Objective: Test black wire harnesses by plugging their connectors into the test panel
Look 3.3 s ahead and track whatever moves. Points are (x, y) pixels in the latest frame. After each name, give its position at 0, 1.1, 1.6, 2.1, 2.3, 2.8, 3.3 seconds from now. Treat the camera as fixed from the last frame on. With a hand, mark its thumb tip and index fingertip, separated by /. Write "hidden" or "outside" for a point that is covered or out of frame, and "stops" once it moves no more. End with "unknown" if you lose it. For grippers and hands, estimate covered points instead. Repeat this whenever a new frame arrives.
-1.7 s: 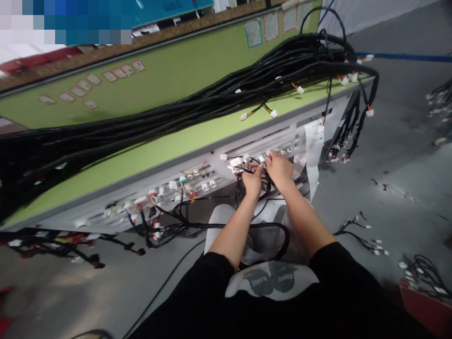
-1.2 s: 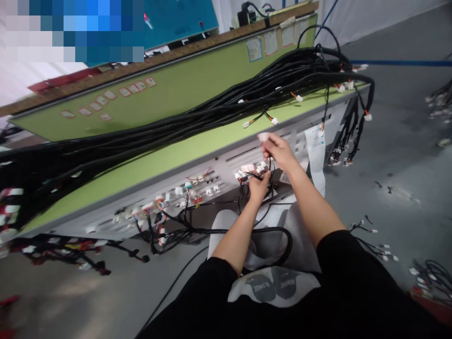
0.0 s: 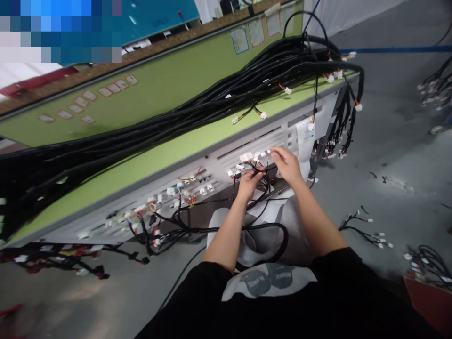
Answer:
left hand: (263, 172)/(263, 170) (257, 168)/(253, 167) (261, 168)/(257, 167) (261, 167)/(257, 166) (261, 167)/(257, 166) (265, 168)/(264, 167) (282, 185)/(283, 185)
right hand: (271, 153)/(269, 150) (284, 163)/(280, 160) (291, 140)/(287, 145) (279, 148)/(283, 150) (279, 148)/(283, 150) (280, 144)/(284, 148) (273, 171)/(275, 166)

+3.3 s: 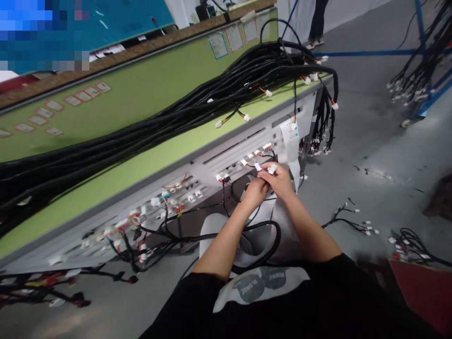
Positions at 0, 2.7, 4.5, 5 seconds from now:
black wire harness with white connectors: (244, 229) (246, 223) (239, 232) (225, 241)
left hand: (271, 185)/(272, 186) (258, 185)/(258, 183) (233, 181)/(234, 179) (177, 264)/(179, 255)
right hand: (260, 173)/(262, 167) (270, 152)/(271, 152) unknown

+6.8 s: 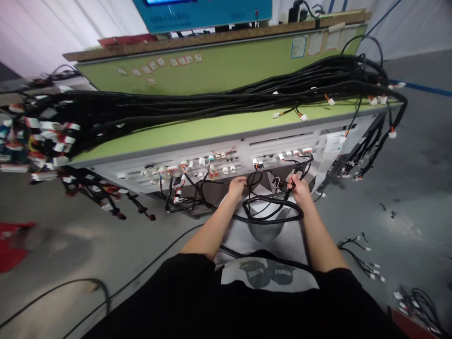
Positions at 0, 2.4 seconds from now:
black wire harness with white connectors: (258, 200) (254, 208)
left hand: (247, 180)/(248, 178) (252, 186)/(254, 185)

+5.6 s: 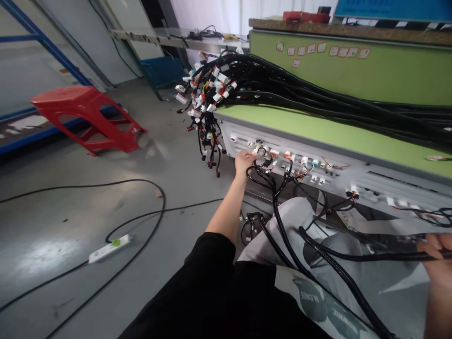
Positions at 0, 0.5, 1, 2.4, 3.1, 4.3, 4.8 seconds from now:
black wire harness with white connectors: (304, 235) (303, 232) (302, 231) (304, 223) (301, 221) (302, 218) (304, 216)

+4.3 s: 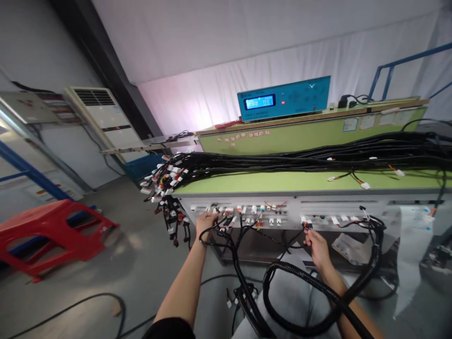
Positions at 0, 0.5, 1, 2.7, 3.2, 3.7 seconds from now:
left hand: (218, 212)/(216, 218) (218, 212)/(215, 217) (218, 213)/(215, 217) (228, 222)/(231, 223) (228, 223)/(226, 225) (227, 224)/(225, 227)

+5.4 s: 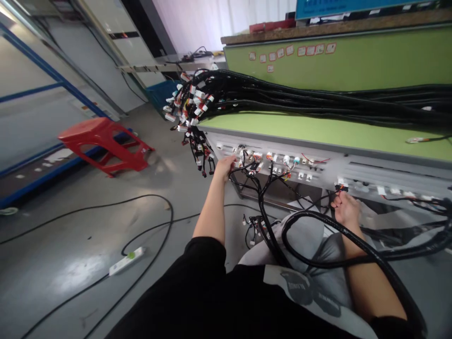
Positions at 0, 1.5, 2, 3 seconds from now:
black wire harness with white connectors: (291, 218) (292, 209) (291, 215) (287, 219)
left hand: (236, 160)/(237, 163) (245, 158)/(242, 163) (246, 160)/(244, 164) (255, 154)/(242, 159)

